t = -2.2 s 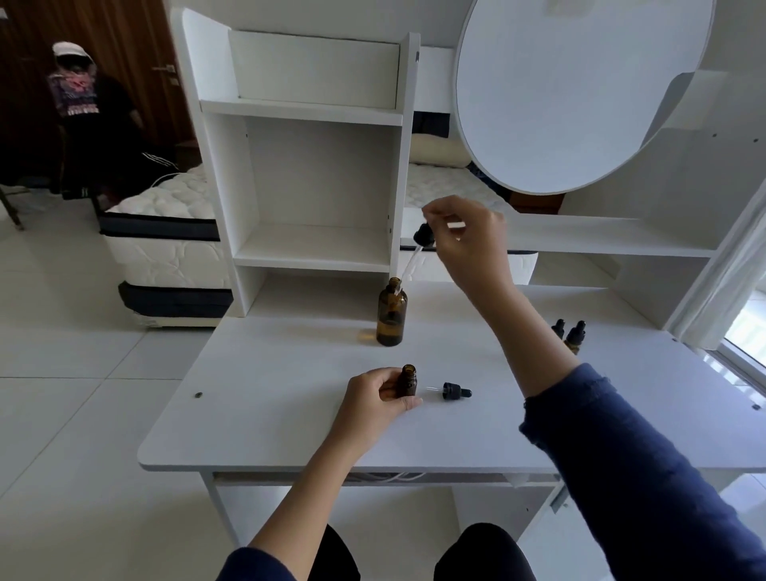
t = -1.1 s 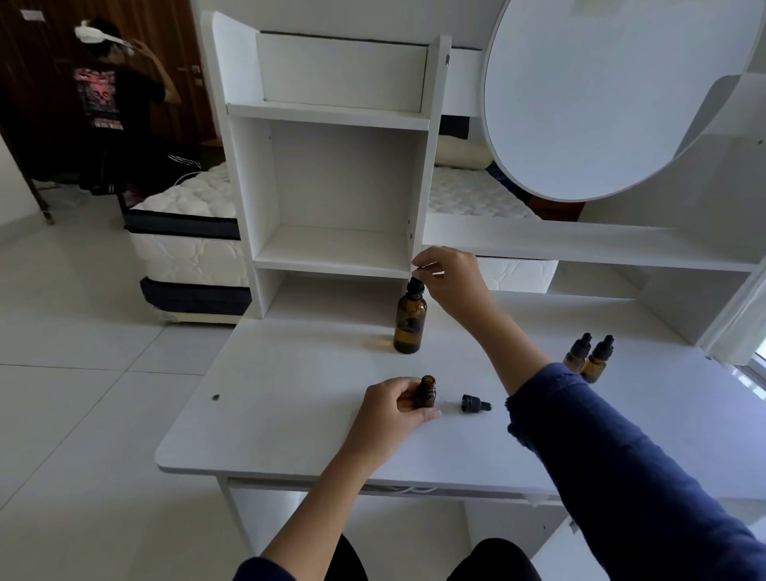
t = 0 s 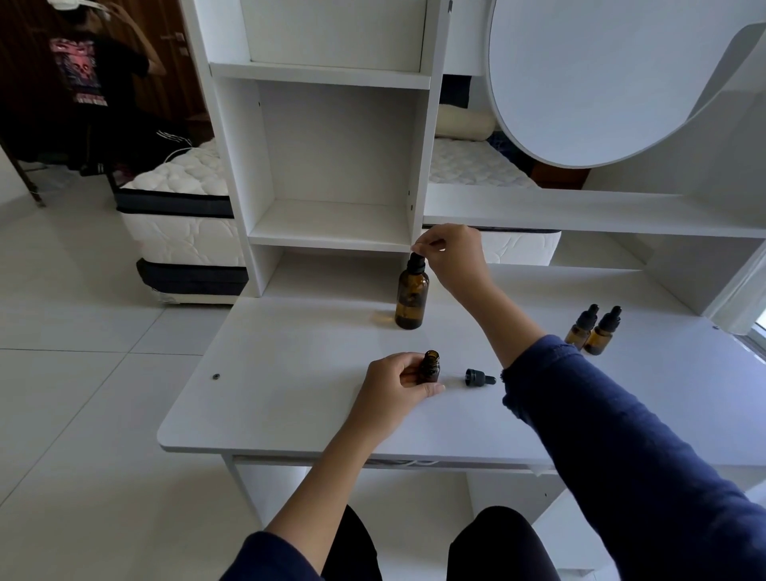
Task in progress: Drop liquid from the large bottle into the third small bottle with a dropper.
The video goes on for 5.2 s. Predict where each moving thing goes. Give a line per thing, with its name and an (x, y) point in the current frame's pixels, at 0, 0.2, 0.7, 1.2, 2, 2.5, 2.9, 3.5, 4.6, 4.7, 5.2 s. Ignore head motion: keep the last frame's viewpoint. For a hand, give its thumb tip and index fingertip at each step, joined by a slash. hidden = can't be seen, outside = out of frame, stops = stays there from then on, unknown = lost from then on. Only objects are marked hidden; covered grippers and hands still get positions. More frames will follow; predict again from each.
large black dropper cap with glass pipette: (415, 262) (416, 263) (416, 264) (437, 200) (456, 276) (453, 293) (448, 294) (458, 214) (416, 262) stops
right hand: (422, 244)/(417, 247) (419, 245)/(419, 245) (420, 245)/(419, 243) (447, 182)/(443, 169) (467, 257)/(462, 244) (463, 272)/(457, 267) (456, 275)/(451, 270) (473, 195)/(470, 188) (423, 245)/(419, 241) (422, 245)/(418, 242) (421, 248)/(416, 247)

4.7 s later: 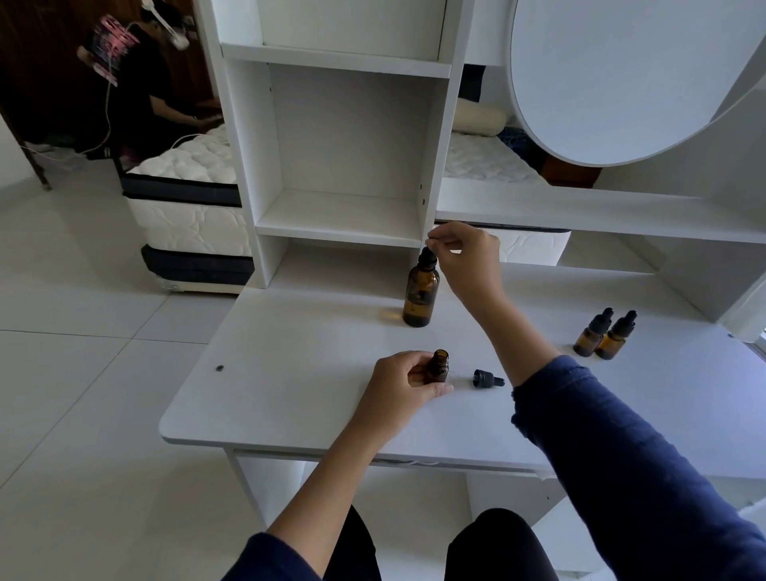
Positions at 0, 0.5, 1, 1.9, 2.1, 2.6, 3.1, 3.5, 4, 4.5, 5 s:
large black dropper cap with glass pipette: (427, 258) (427, 259) (427, 259) (469, 210) (482, 240) (480, 282) (473, 287) (475, 279) (471, 202) (454, 199) (434, 241)
right hand: (434, 241)/(430, 237) (433, 244)/(428, 242) (434, 243)/(429, 238) (489, 190)/(480, 181) (501, 219)/(491, 211) (496, 259)/(488, 254) (486, 265)/(477, 261) (487, 257)/(480, 253) (487, 188)/(483, 176) (470, 186)/(463, 172) (446, 226)/(439, 218)

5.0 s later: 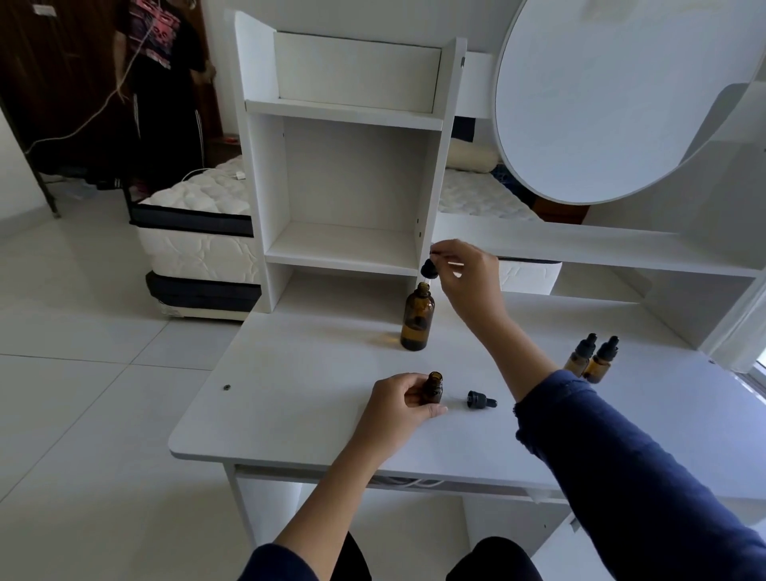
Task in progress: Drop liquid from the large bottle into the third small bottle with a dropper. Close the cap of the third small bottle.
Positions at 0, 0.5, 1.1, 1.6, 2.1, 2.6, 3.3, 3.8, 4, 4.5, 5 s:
large black dropper cap with glass pipette: (430, 270) (423, 285) stops
small black dropper cap: (478, 400) (478, 400) (478, 399) (486, 354) (445, 361) (437, 371) stops
right hand: (441, 256)/(434, 249) (448, 287)/(439, 274) (475, 405)/(474, 378) (481, 358)/(479, 346) (444, 367)/(436, 351) (420, 361)/(442, 360) (429, 373)/(428, 357) (446, 381)/(441, 357) (439, 379)/(433, 352) (433, 378)/(435, 362) (432, 378)/(432, 365)

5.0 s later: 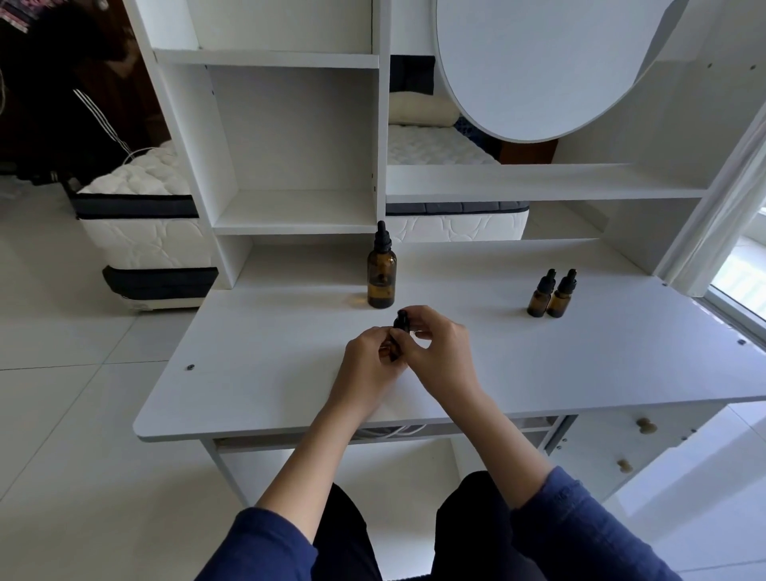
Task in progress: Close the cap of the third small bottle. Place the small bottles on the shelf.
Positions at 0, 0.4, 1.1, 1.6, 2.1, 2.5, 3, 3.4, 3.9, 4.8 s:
small amber glass bottle: (396, 346) (408, 344) (426, 261) (396, 176) stops
small black dropper cap: (402, 322) (413, 321) (435, 235) (402, 146) (394, 148) stops
small amber bottle with dropper cap: (541, 295) (541, 295) (541, 295) (541, 295) (541, 295) (541, 295) (541, 295) (523, 264) (454, 167) (411, 167)
left hand: (404, 349)/(406, 344) (410, 349)/(403, 331) (373, 322)/(363, 298) (367, 316)/(354, 291) stops
right hand: (398, 330)/(396, 318) (407, 328)/(407, 315) (431, 239)/(434, 228) (398, 150)/(401, 140) (405, 158)/(410, 132) (520, 224)/(514, 211) (561, 277)/(544, 267) (537, 244)/(533, 239) (468, 136)/(468, 133) (413, 133)/(411, 126)

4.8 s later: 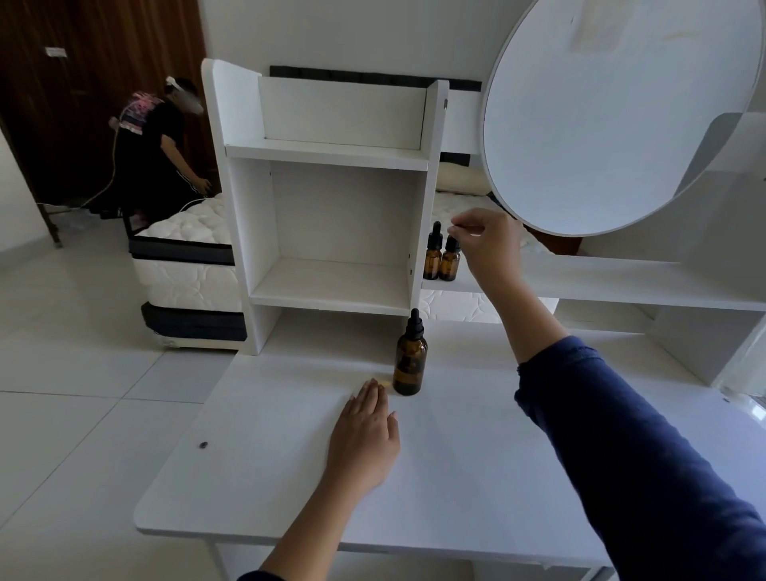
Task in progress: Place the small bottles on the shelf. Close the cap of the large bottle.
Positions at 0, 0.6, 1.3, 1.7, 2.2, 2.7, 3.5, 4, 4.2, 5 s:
small amber bottle with dropper cap: (608, 409) (608, 409) (608, 409) (612, 406) (541, 266) (474, 258) (467, 255) stops
left hand: (392, 405)/(382, 373) (391, 404)/(382, 373) (390, 406)/(380, 375) (392, 406)/(382, 376) (392, 405)/(379, 374) (392, 405)/(380, 373) (399, 397)/(382, 370) (421, 377)/(416, 361) (420, 377)/(417, 358) (420, 376)/(412, 354)
right hand: (455, 228)/(453, 220) (477, 219)/(477, 204) (613, 374)/(626, 364) (609, 391)/(610, 386) (544, 247)/(542, 248) (475, 240)/(473, 242) (469, 265)/(466, 247) (416, 324)/(413, 309) (417, 326)/(414, 311) (429, 336)/(426, 326)

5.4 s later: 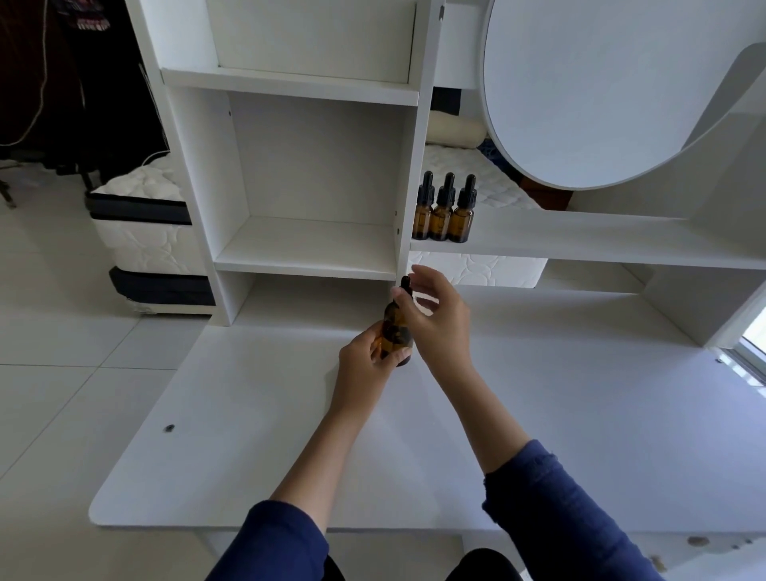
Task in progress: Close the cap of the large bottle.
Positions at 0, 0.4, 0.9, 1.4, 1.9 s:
left hand: (408, 346)/(399, 322) (408, 346)/(400, 322) (406, 346)/(395, 324) (403, 344)/(395, 330) (375, 363)/(368, 336)
right hand: (397, 289)/(410, 267) (414, 298)/(410, 274) (391, 294)/(405, 286) (388, 293)/(403, 287) (394, 284)/(404, 275)

